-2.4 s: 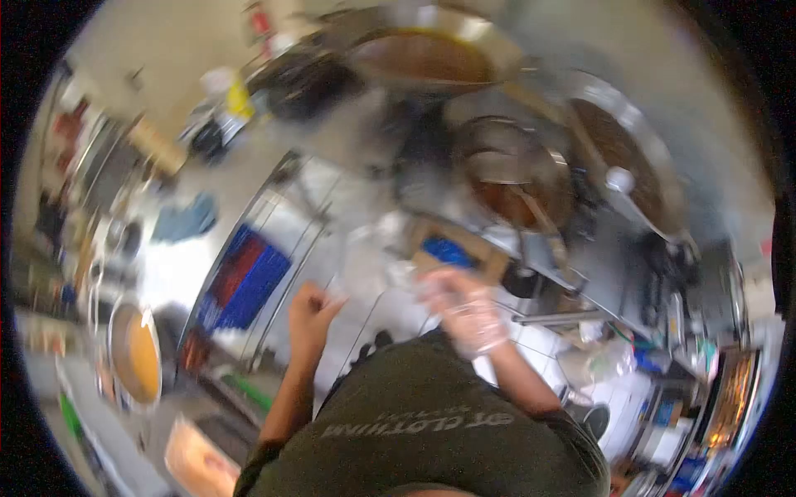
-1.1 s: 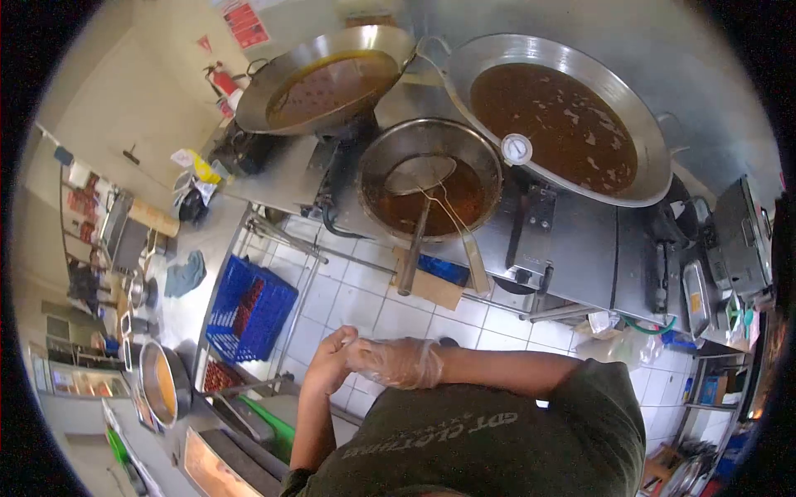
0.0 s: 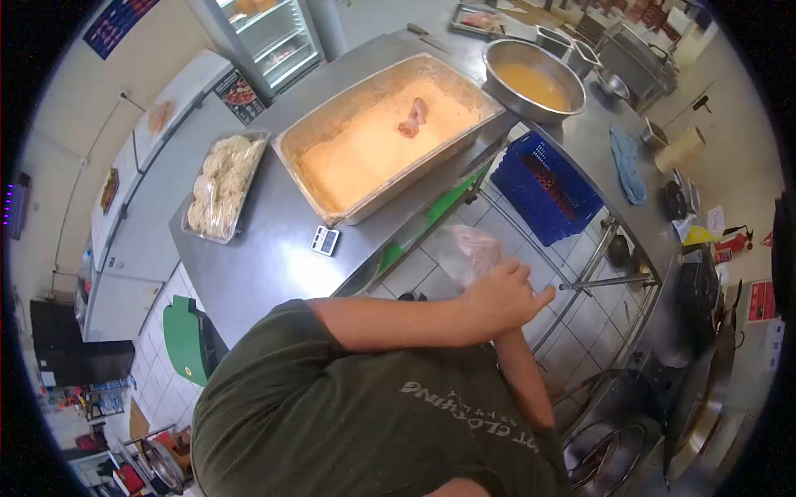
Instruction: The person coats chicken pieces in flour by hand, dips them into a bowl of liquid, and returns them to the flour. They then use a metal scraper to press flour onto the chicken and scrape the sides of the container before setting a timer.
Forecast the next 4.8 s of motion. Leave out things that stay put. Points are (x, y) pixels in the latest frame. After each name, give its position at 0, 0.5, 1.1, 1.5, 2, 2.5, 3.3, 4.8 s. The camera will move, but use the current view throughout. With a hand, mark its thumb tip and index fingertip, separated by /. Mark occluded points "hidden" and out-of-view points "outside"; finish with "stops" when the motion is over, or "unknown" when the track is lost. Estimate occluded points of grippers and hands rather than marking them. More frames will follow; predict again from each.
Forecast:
left hand: (517, 308)/(546, 289) (474, 181)/(466, 171) (566, 182)/(559, 177) (465, 215)/(455, 215) (395, 333)/(394, 339) (455, 316)/(458, 318) (481, 313)/(482, 317) (453, 305)/(451, 310)
right hand: (513, 256)/(481, 255) (550, 156)/(505, 146) (537, 117)/(501, 115) (437, 88)/(428, 88) (384, 164)/(363, 163) (429, 106)/(411, 109) (438, 132)/(412, 137) (438, 145)/(426, 134)

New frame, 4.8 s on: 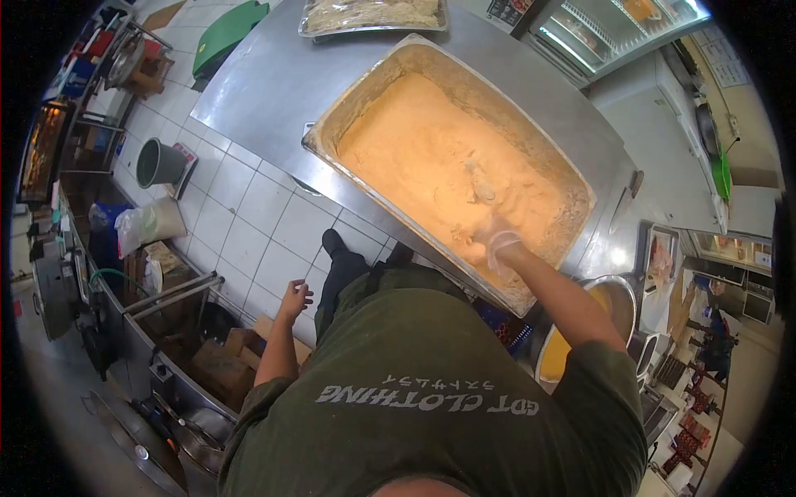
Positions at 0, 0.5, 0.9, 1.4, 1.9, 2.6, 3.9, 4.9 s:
chicken drumstick: (480, 184) (478, 178) (476, 173) (460, 160) stops
left hand: (306, 285)/(304, 282) (302, 282)/(302, 282) (299, 284)/(300, 285) (298, 281)/(299, 283) (271, 274)/(273, 275) (224, 222)/(228, 224) (287, 307)/(289, 308) (290, 255)/(292, 255)
right hand: (469, 235)/(487, 217) (458, 174)/(468, 152) (489, 186)/(489, 153) (447, 170)/(469, 157) (468, 176)/(493, 169) (475, 163)/(491, 164) (380, 143)/(388, 138) (484, 231)/(472, 210)

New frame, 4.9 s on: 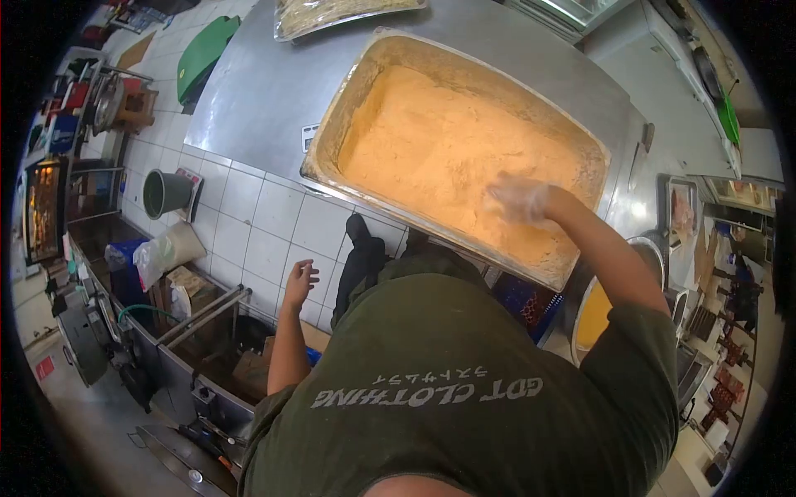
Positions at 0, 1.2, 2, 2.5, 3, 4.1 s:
left hand: (310, 264)/(312, 262) (321, 282)/(323, 281) (320, 294)/(320, 295) (332, 308)/(336, 310) (326, 301)/(328, 303) (318, 291)/(321, 292)
right hand: (499, 214)/(484, 194) (529, 199)/(522, 191) (386, 137)/(391, 130) (402, 173)/(406, 170) (529, 225)/(522, 195) (466, 199)/(466, 155)

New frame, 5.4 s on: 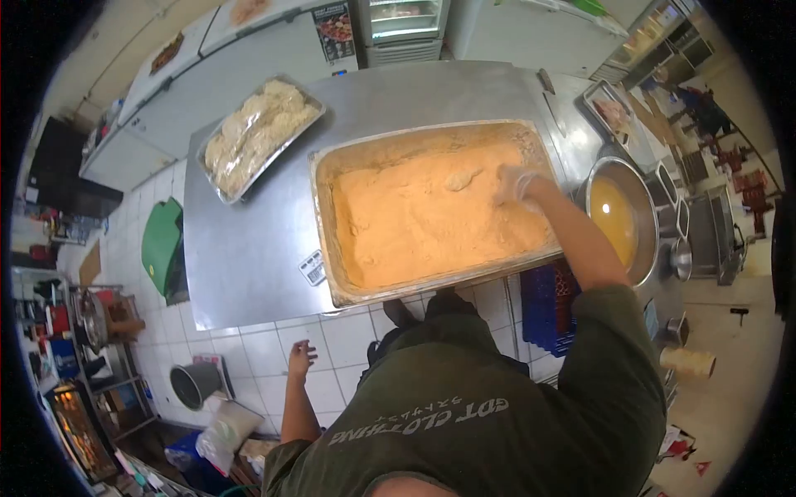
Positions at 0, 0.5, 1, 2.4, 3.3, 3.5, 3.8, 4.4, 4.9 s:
chicken drumstick: (461, 180) (461, 180) (455, 182) (458, 174) (452, 185) (461, 185) (510, 172) (624, 223) (609, 205)
chicken drumstick: hidden hidden (484, 198) (462, 189) (453, 206) (464, 205) (521, 192) (630, 236) (617, 218)
left hand: (306, 342)/(308, 342) (323, 368)/(325, 369) (316, 365)/(316, 365) (319, 379)/(321, 380) (323, 371)/(325, 371) (309, 341)/(311, 340) (328, 346)/(330, 345) (443, 315)/(438, 306) (433, 350)/(427, 351)
right hand: (497, 189)/(499, 174) (484, 163)/(490, 165) (468, 184)/(472, 176) (458, 163)/(464, 154) (452, 182)/(457, 181) (457, 182)/(460, 181) (522, 176)/(527, 164) (635, 223)/(637, 220) (626, 204)/(624, 202)

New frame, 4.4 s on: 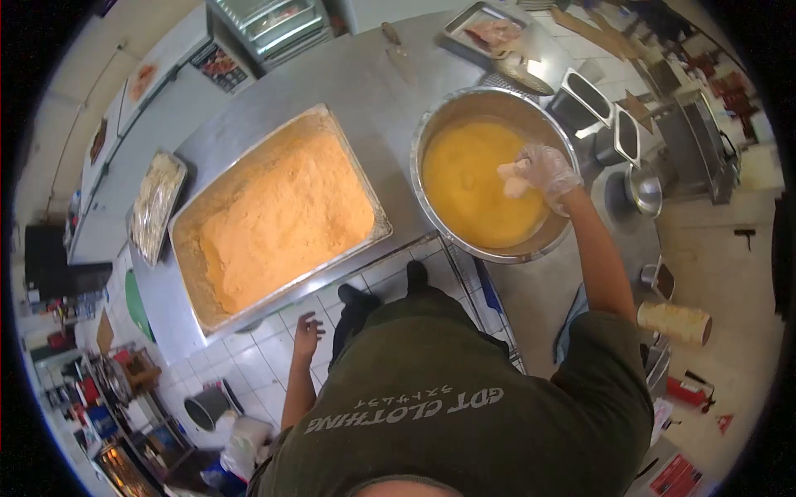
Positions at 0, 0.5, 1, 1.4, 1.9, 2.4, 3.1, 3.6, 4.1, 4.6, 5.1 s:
chicken drumstick: (510, 170) (490, 152) (474, 148) (480, 147) (488, 147) (491, 158) (485, 159) (493, 168) (362, 126) (274, 209) (274, 209)
chicken drumstick: (515, 188) (499, 166) hidden hidden hidden hidden (490, 177) (485, 194) (257, 228) (204, 284) (204, 284)
left hand: (315, 322)/(314, 314) (327, 353)/(328, 354) (335, 345)/(336, 344) (339, 348)/(339, 348) (339, 346)/(340, 346) (338, 347)/(339, 347) (338, 347)/(339, 347) (347, 355)/(349, 356) (319, 339)/(322, 340) (282, 386)/(286, 386) (259, 368)/(263, 364)
right hand: (517, 169)/(523, 162) (505, 146)/(506, 143) (486, 171)/(481, 167) (486, 179)/(485, 178) (495, 153)/(498, 148) (493, 170)/(500, 161) (490, 158)/(496, 145) (499, 162)/(504, 154) (386, 114)/(384, 102) (297, 185)/(297, 175) (355, 189)/(359, 183)

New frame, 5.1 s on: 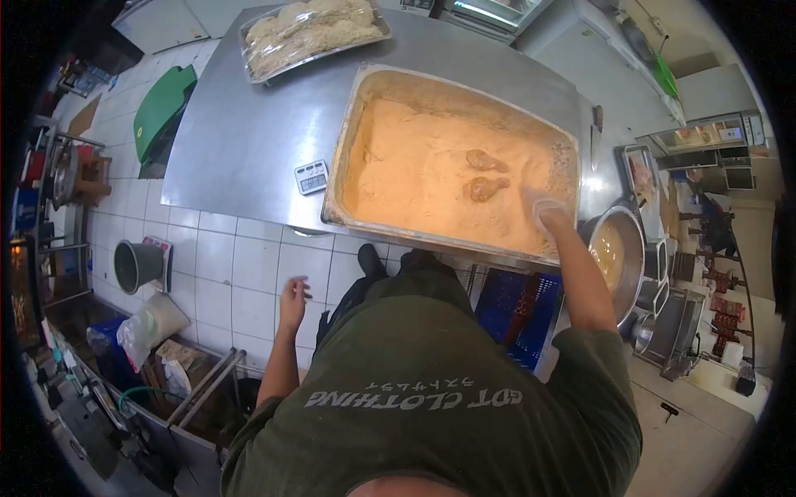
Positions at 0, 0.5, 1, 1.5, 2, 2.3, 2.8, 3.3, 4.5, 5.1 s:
chicken drumstick: (485, 162) (485, 162) (482, 161) (479, 161) (476, 161) hidden hidden hidden (442, 176) (392, 204)
left hand: (302, 284)/(305, 281) (294, 214)/(298, 204) (298, 247)/(298, 237) (288, 285)/(290, 281) (292, 298)/(292, 295) (296, 302)/(298, 301) (301, 311)/(303, 310) (305, 291)/(307, 290) (298, 320)/(300, 318) (377, 370)/(377, 369)
right hand: (526, 203)/(525, 199) (518, 212)/(529, 202) (502, 235)/(503, 225) (482, 179)/(486, 155) (483, 170)/(483, 156) (435, 153)/(434, 145) (509, 204)/(496, 174) (487, 198)/(478, 174) (442, 183)/(432, 160) (396, 210)/(393, 200)

